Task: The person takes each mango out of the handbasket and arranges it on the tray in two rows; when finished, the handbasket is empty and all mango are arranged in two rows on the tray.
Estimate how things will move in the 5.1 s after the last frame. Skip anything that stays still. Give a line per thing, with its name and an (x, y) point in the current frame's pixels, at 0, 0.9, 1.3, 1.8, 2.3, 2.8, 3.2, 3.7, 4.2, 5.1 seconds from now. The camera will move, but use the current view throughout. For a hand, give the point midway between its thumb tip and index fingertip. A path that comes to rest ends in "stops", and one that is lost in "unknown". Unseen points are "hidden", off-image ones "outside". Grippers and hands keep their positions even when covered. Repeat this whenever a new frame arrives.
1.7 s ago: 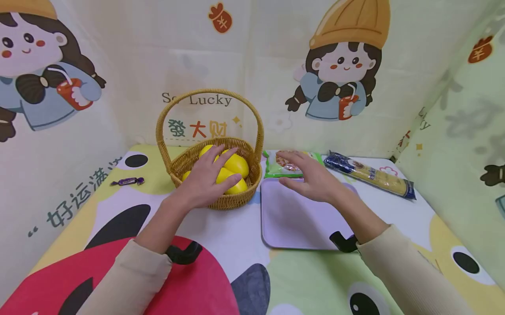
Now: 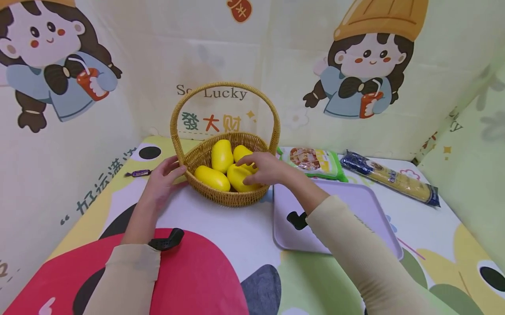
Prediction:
yellow mango: (243, 179) (244, 178) (243, 178) (243, 169) (265, 162) (289, 167) (294, 179) (296, 192) (294, 193) (289, 191)
right hand: (238, 175) (240, 179) (238, 181) (236, 168) (262, 158) (287, 164) (291, 177) (291, 189) (291, 188) (285, 169)

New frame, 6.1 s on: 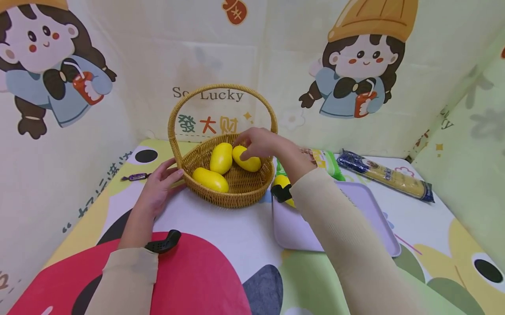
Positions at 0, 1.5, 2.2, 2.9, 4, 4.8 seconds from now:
yellow mango: (247, 158) (245, 162) (245, 163) (239, 151) (278, 171) (298, 199)
right hand: (236, 153) (238, 162) (239, 165) (232, 155) (273, 176) (294, 206)

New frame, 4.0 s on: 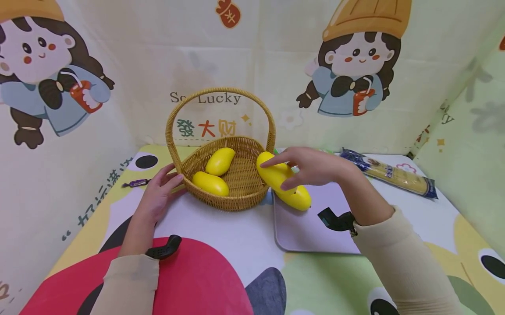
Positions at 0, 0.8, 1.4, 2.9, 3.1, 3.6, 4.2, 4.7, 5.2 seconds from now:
yellow mango: (275, 172) (297, 200) (300, 220) (294, 227) stops
right hand: (271, 178) (293, 207) (294, 231) (293, 237) (293, 234) (290, 215) (273, 185) (255, 173) (230, 173)

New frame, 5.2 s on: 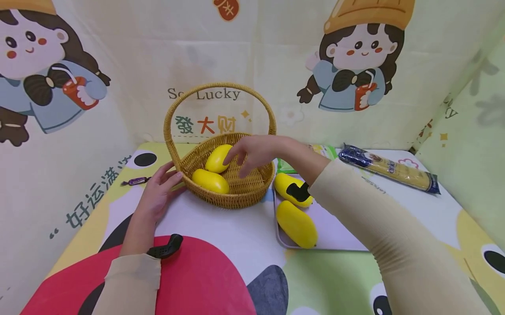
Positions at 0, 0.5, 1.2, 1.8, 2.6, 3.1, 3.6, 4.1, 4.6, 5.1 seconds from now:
yellow mango: (211, 181) (211, 181) (208, 181) (207, 179) (213, 178) (224, 172) (232, 169) (241, 170) (254, 172) (278, 173)
right hand: (230, 171) (216, 176) (209, 188) (204, 188) (204, 181) (218, 174) (225, 170) (237, 176) (252, 176) (277, 178)

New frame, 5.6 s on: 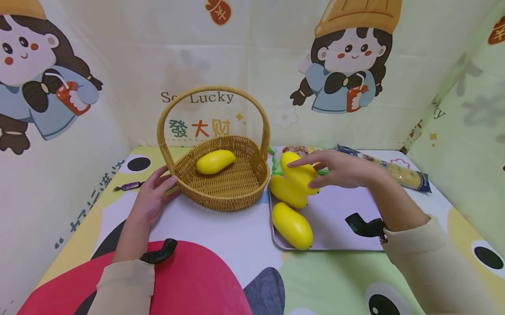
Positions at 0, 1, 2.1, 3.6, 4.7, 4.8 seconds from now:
yellow mango: (300, 173) (340, 191) (338, 190) stops
right hand: (300, 178) (338, 195) (335, 195) (282, 160) (233, 147) (231, 147)

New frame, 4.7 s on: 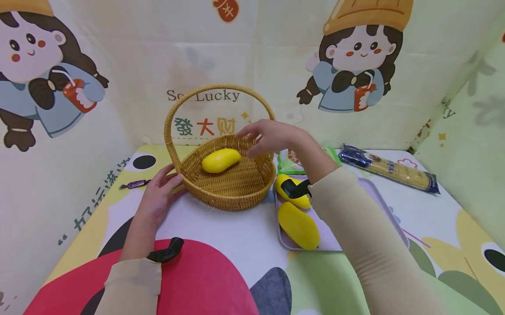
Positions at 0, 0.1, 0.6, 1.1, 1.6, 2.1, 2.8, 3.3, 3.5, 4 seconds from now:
yellow mango: (221, 160) (221, 160) (221, 160) (219, 160) (220, 163) (225, 165) (230, 163) (230, 162) (231, 161) (238, 158)
right hand: (240, 147) (238, 147) (230, 148) (217, 155) (212, 158) (211, 161) (222, 162) (222, 160) (223, 159) (232, 156)

